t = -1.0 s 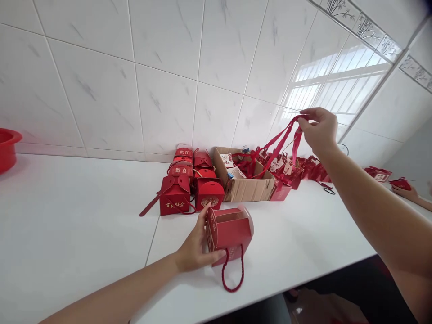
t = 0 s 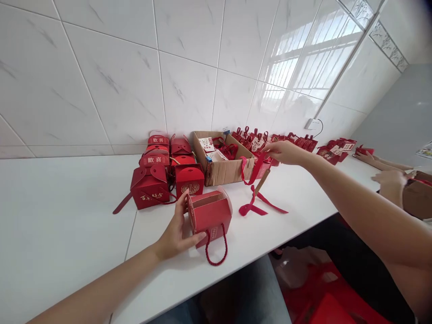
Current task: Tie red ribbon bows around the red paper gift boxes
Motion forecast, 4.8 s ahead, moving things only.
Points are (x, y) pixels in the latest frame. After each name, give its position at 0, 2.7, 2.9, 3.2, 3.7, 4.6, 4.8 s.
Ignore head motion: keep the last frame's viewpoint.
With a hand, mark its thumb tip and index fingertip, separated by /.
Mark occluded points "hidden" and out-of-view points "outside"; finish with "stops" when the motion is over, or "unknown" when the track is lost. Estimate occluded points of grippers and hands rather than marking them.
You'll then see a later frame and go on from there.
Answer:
red gift box with rope handle: (210, 215) hidden (200, 210) (203, 213) (202, 215) (201, 215) (203, 212)
red satin ribbon: (258, 173) (247, 202) (242, 205) (245, 202) (247, 201) (239, 203) (235, 204)
red satin ribbon: (267, 202) (238, 201) stops
right hand: (271, 154)/(262, 153) (243, 184)/(242, 191) (240, 188)/(240, 195) (234, 192)/(248, 194) (231, 192)/(244, 192) (219, 193)/(230, 195) (221, 195)/(231, 195)

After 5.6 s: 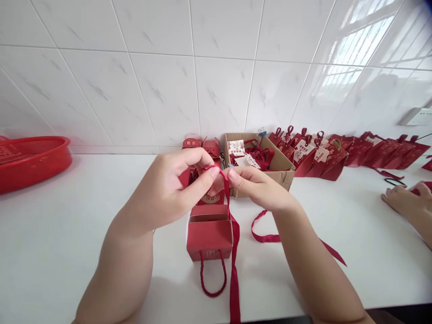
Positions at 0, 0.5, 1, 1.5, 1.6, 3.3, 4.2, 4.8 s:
red satin ribbon: (231, 216) (262, 203) (226, 230) (226, 230) (226, 230) (225, 229) (172, 197) (151, 206)
left hand: (216, 170)/(210, 182) (187, 199)/(176, 215) (182, 210)/(180, 218) (184, 214)/(184, 220) (184, 215)/(184, 220) (185, 213)/(186, 220) (86, 138)/(84, 134) (128, 163)/(117, 173)

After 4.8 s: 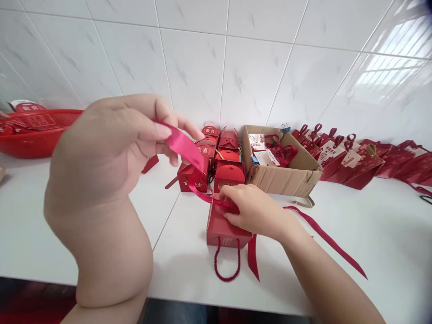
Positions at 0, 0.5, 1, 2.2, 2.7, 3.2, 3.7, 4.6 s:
red satin ribbon: (196, 180) (193, 191) (205, 201) (220, 198) (210, 200) (223, 198) (213, 207) (224, 216)
left hand: (178, 132)/(171, 140) (161, 122)/(163, 135) (142, 117)/(100, 140) unknown
right hand: (229, 211)/(224, 208) (259, 235)/(259, 216) (308, 218)/(309, 214) (259, 220)/(255, 202) (255, 201)/(265, 213) (261, 202)/(268, 209) (294, 220)/(295, 210) (302, 126)/(294, 126)

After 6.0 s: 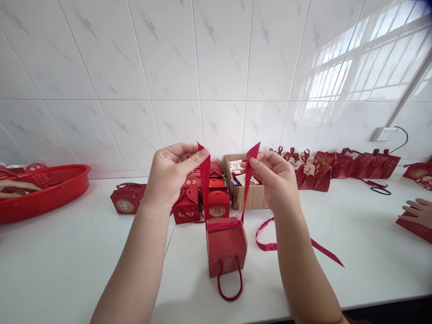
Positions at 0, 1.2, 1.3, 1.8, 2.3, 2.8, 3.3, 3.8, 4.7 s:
red satin ribbon: (224, 226) (224, 178) (222, 178) (220, 174) (222, 189) (221, 187) (220, 182) (223, 194) (222, 224)
left hand: (210, 153)/(203, 153) (224, 170)/(221, 173) (222, 169)/(220, 172) (220, 165)/(218, 168) (219, 186)/(215, 197) (221, 187)/(226, 188) (213, 182)/(216, 182) (197, 196)/(196, 193) (178, 234)/(180, 233)
right hand: (252, 161)/(254, 162) (227, 172)/(226, 180) (225, 174)/(224, 181) (224, 176)/(221, 175) (231, 188)/(227, 190) (230, 189)/(222, 194) (225, 181)/(225, 191) (254, 184)/(251, 189) (282, 230)/(281, 237)

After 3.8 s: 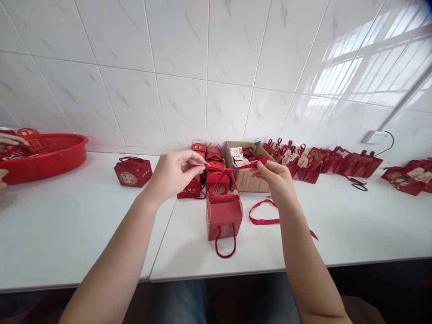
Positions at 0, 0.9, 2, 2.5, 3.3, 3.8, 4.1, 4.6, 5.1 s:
red satin ribbon: (229, 169) (222, 198) (224, 206) (224, 206) (225, 206) (236, 176) (227, 209) (229, 208) (229, 216)
left hand: (206, 168)/(205, 166) (184, 203)/(184, 203) (175, 206)/(175, 207) (170, 205)/(170, 206) (198, 160)/(192, 150) (241, 154)/(233, 139) (195, 160)/(196, 150) (225, 209)/(222, 213) (219, 207)/(220, 214)
right hand: (257, 163)/(253, 168) (273, 206)/(271, 212) (294, 220)/(295, 221) (298, 217)/(298, 219) (300, 155)/(294, 157) (244, 118)/(238, 126) (285, 147)/(285, 143) (233, 233)/(223, 199) (224, 233)/(225, 201)

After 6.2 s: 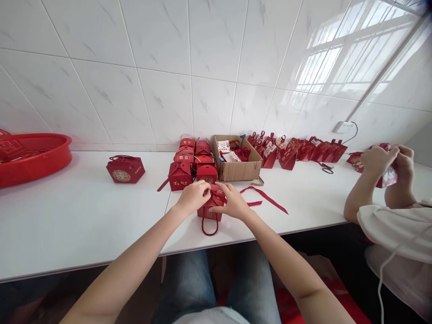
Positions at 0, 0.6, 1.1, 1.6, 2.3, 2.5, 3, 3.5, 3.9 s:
left hand: (208, 191)/(210, 194) (207, 188)/(209, 190) (210, 188)/(211, 191) (206, 189)/(207, 193) (202, 187)/(207, 183) (203, 187)/(205, 189) (201, 177)/(200, 182) (193, 174)/(191, 177) (194, 178)/(189, 183)
right hand: (211, 211)/(215, 184) (213, 210)/(213, 185) (211, 212)/(212, 185) (216, 192)/(211, 191) (215, 194)/(212, 192) (215, 194)/(212, 193) (215, 195)/(211, 194) (218, 192)/(215, 189) (224, 204)/(231, 201)

